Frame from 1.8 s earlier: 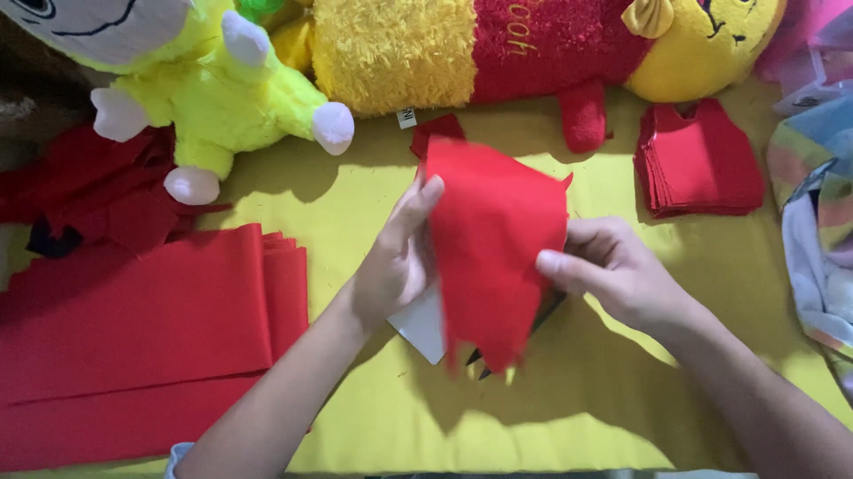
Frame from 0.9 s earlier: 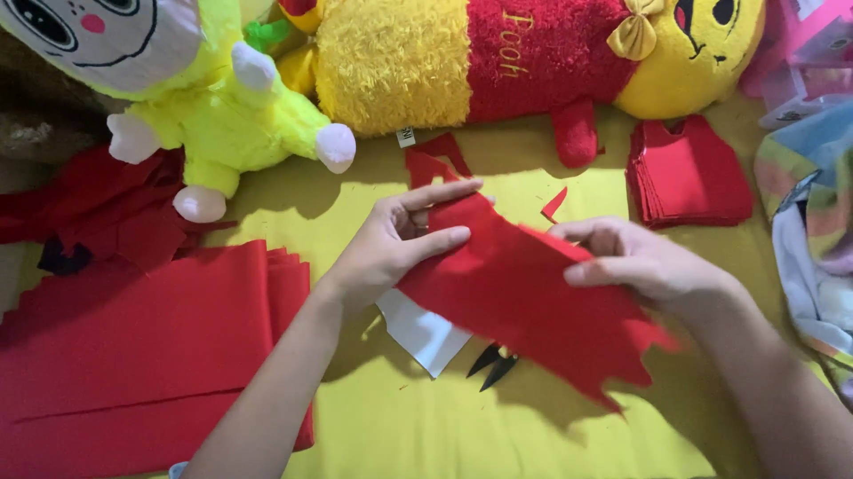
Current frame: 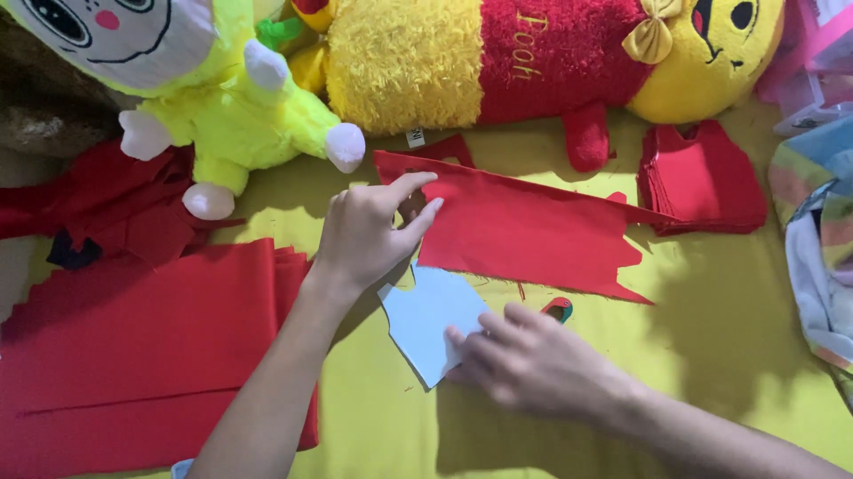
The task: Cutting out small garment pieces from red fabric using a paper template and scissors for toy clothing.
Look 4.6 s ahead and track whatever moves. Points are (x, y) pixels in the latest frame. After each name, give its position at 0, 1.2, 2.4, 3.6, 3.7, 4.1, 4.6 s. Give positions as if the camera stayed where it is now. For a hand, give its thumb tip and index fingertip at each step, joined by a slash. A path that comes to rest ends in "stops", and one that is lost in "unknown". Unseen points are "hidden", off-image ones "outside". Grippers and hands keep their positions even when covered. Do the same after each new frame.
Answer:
red fabric piece with jagged edges: (520, 229) (543, 214) (477, 228) (474, 197) (487, 200) (501, 231) (489, 188)
white paper vest template: (429, 319) (499, 234) (535, 243) (532, 268) (534, 273) (561, 225) (536, 245)
left hand: (434, 204)/(434, 177) (472, 253)/(469, 209) (442, 213)/(446, 205) (471, 252)/(493, 185) (454, 247)/(507, 184) (510, 250)/(466, 293) (488, 208)/(458, 178)
right hand: (462, 362)/(451, 331) (496, 271)/(505, 246) (570, 242)/(576, 250) (564, 278)/(556, 294) (571, 282)/(554, 288) (591, 246)/(613, 271) (573, 246)/(587, 269)

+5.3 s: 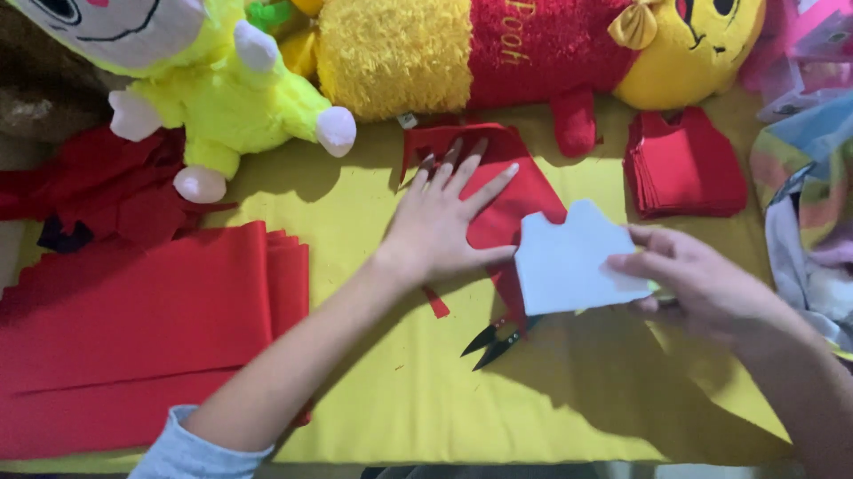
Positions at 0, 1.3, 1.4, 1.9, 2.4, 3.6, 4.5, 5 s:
red fabric piece with jagged edges: (509, 210) (477, 169) stops
white paper vest template: (576, 261) (476, 239) (477, 241) (491, 236) (502, 244) stops
pale yellow-green tailor's chalk: (587, 291) (587, 291) (587, 291) (587, 291) hidden (554, 201) (524, 183) (522, 194)
left hand: (519, 250)/(517, 169) (479, 276)/(491, 197) (477, 276)/(496, 204) (487, 267)/(503, 200) (491, 274)/(498, 201) (489, 280)/(517, 232) (496, 286)/(511, 236) (494, 284)/(502, 241)
right hand: (607, 265)/(587, 251) (518, 246)/(540, 251) (521, 248)/(536, 251) (536, 236)/(550, 229) (526, 261)/(509, 236) (545, 217)/(554, 175) (520, 177)/(516, 169) (522, 187)/(521, 188)

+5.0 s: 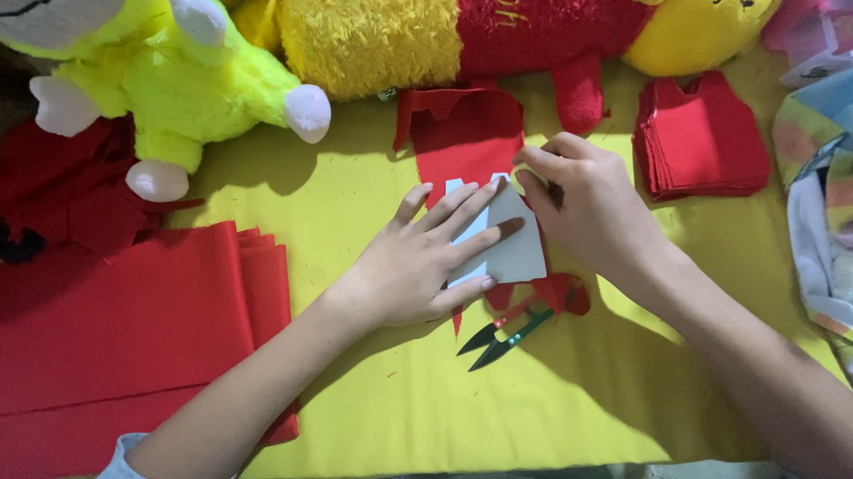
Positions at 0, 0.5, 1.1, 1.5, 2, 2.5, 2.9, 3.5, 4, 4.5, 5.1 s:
pale yellow-green tailor's chalk: (521, 178) (533, 204) (519, 171) (526, 171) (524, 173) (505, 163) (486, 167) (486, 171) (479, 183) (473, 194) (465, 187)
left hand: (492, 281)/(500, 232) (492, 281)/(519, 217) (490, 280)/(496, 234) (491, 280)/(501, 229) (492, 281)/(500, 231) (489, 285)/(514, 217) (489, 282)/(513, 220) (486, 282)/(513, 215) (485, 280)/(513, 222) stops
right hand: (522, 171)/(521, 173) (536, 208)/(530, 202) (520, 161)/(514, 161) (525, 160)/(518, 147) (525, 163)/(515, 162) (502, 159)/(498, 154) (485, 167)/(476, 161) (488, 175)/(484, 173) (536, 173)/(504, 186) (508, 179)/(481, 193) (460, 173)/(499, 192)

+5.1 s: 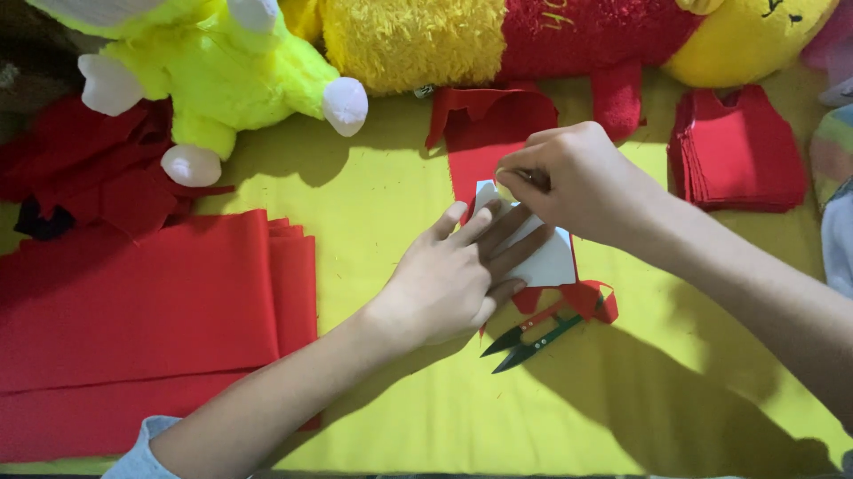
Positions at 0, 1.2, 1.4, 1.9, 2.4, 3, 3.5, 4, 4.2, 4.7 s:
white paper vest template: (537, 250) (537, 250) (537, 250) (537, 250) (537, 250) (537, 250) (537, 250) (517, 234) (517, 241) (790, 125)
pale yellow-green tailor's chalk: (504, 189) hidden hidden hidden hidden (512, 143) (612, 214) (621, 207) stops
left hand: (514, 284)/(545, 229) (517, 283)/(542, 227) (518, 283)/(543, 228) (494, 282)/(553, 239) (491, 285)/(552, 236) (497, 283)/(554, 239) (530, 283)/(567, 227) (487, 259)/(493, 178) (490, 263)/(500, 175) (499, 223)/(507, 176)
right hand: (499, 175)/(537, 196) (460, 174)/(461, 177) (466, 188)/(464, 184) (481, 199)/(466, 210) (468, 220)/(456, 234) (508, 126)/(489, 130) (588, 213)/(601, 188) (512, 282)/(554, 187) (529, 253)/(557, 203) (850, 94)/outside

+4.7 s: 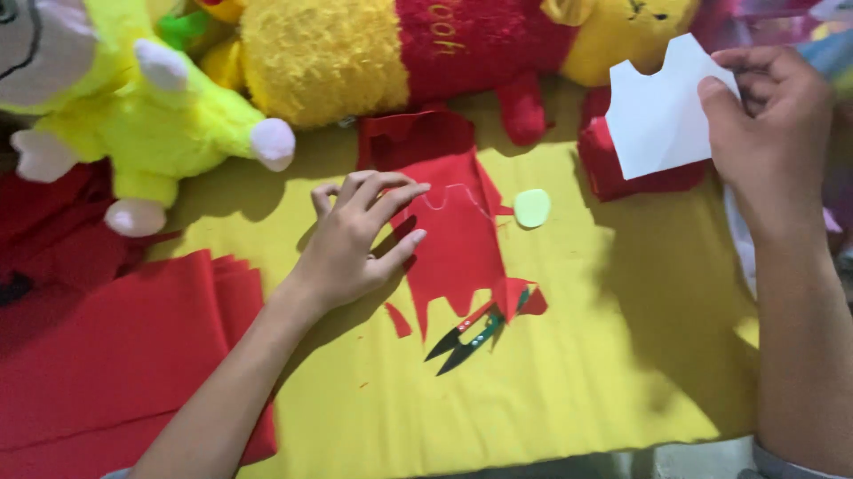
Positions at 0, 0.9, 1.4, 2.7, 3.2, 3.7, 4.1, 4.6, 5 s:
white paper vest template: (666, 112) (443, 236) (430, 240) (423, 246) (422, 256) stops
pale yellow-green tailor's chalk: (532, 208) (532, 208) (532, 208) (532, 208) (532, 208) (534, 194) (486, 211) (429, 231) (384, 247)
left hand: (421, 234)/(423, 189) (415, 269)/(418, 182) (421, 285)/(428, 203) (425, 288)/(421, 195) stops
right hand: (709, 79)/(715, 62) (473, 227)/(470, 216) (458, 251)/(443, 228) (450, 278)/(440, 251) (524, 229)/(524, 174) (525, 209)/(529, 193) (434, 235)/(400, 233) (437, 234)/(394, 228) (403, 240)/(385, 241)

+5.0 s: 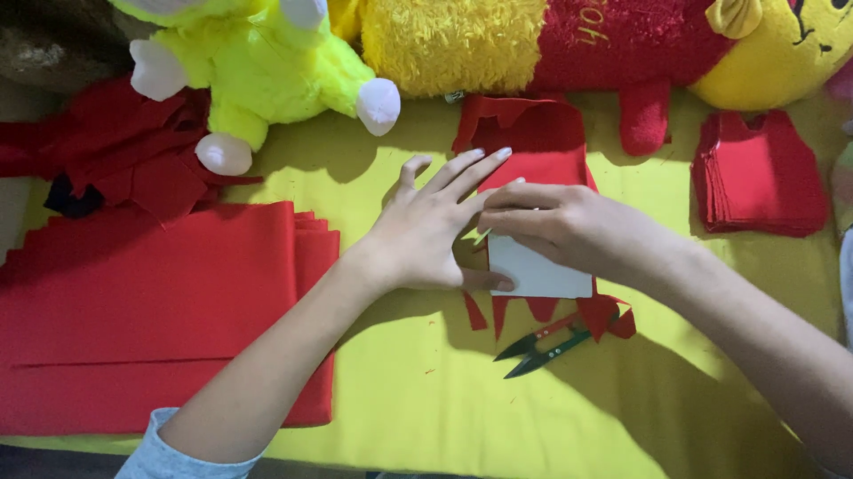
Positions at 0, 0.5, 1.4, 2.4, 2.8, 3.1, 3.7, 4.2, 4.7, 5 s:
white paper vest template: (536, 263) (536, 263) (790, 168) (777, 169) stops
pale yellow-green tailor's chalk: (482, 236) (619, 248) hidden (646, 259) (627, 254) (744, 195) (820, 170) (817, 181) (796, 177) (796, 177)
red and green thread snips: (541, 346) (541, 346) (541, 346) (541, 346) (541, 346) (541, 346) (541, 346) (541, 346) (546, 353) (635, 217)
left hand: (510, 292)/(516, 180) (508, 291)/(522, 190) (712, 246)/(736, 197) (682, 201)/(686, 179) (595, 247)/(605, 221) (676, 227)/(692, 192) (739, 227)/(760, 174) (754, 182)/(770, 148) (538, 232)/(548, 171) (538, 227)/(547, 166)
right hand: (505, 232)/(483, 229) (577, 245)/(595, 201) (828, 144)/(846, 122) (766, 172)/(810, 163) (606, 275)/(614, 234) (701, 213)/(711, 206) (794, 163)/(817, 148) (803, 150)/(817, 152) (582, 365)/(560, 332) (667, 222)/(653, 228)

